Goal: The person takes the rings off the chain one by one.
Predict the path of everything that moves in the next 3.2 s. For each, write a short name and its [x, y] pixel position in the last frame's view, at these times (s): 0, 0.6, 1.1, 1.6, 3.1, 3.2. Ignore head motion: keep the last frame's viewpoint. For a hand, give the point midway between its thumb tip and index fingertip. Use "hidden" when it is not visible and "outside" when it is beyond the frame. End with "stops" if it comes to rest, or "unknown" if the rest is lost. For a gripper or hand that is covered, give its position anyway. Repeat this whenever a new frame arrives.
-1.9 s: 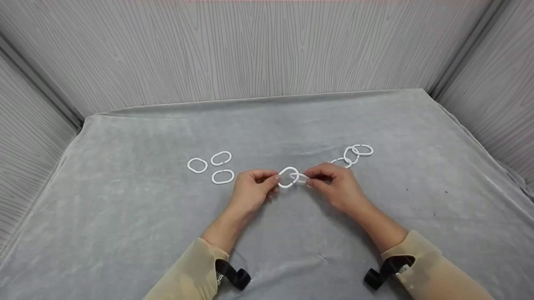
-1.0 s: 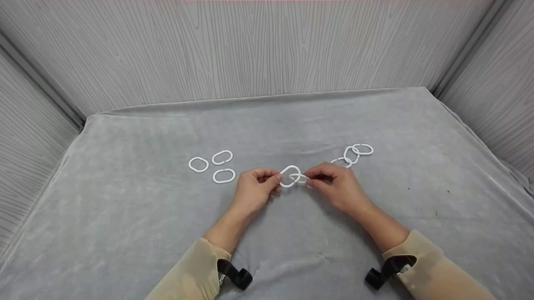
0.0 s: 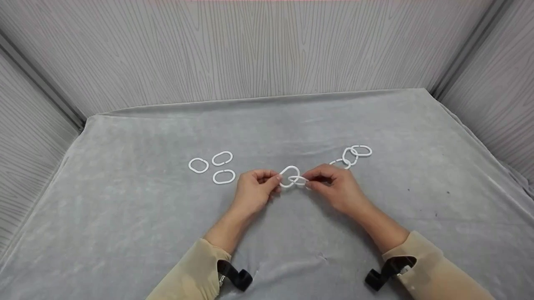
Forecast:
white plastic ring: [289, 177] [288, 176] [287, 176] [286, 174] [261, 150] [257, 150]
left hand: [278, 174] [277, 174] [277, 174] [275, 173] [250, 148] [246, 147]

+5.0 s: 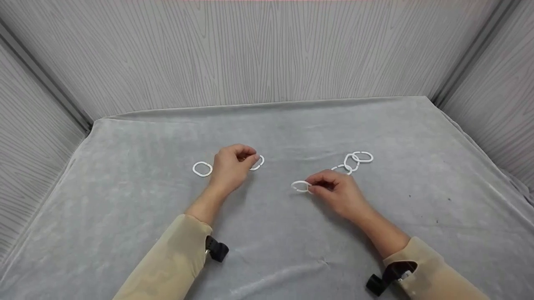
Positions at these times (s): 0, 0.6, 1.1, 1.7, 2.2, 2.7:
left hand: [254, 152] [287, 169] [291, 176] [295, 181] [291, 179] [288, 177]
right hand: [304, 182] [303, 182] [304, 182] [303, 183] [309, 173] [315, 167]

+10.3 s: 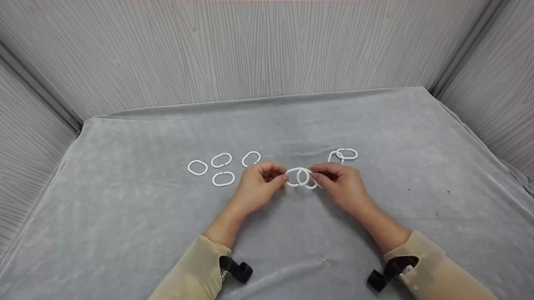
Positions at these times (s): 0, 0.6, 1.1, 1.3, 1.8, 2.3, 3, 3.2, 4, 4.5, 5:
white plastic ring: [296, 177] [275, 164] [258, 170] [256, 174] [255, 178] [256, 180] [257, 181] [257, 181] hidden hidden hidden
white plastic ring: [308, 178] [307, 179] [306, 179] [306, 179] [306, 179] [306, 179] [307, 179] [306, 180] [304, 183] [303, 184] [300, 187]
left hand: [284, 173] [263, 160] [247, 165] [245, 168] [243, 171] [244, 172] [242, 169] [253, 167] [284, 174] [289, 176] [291, 179]

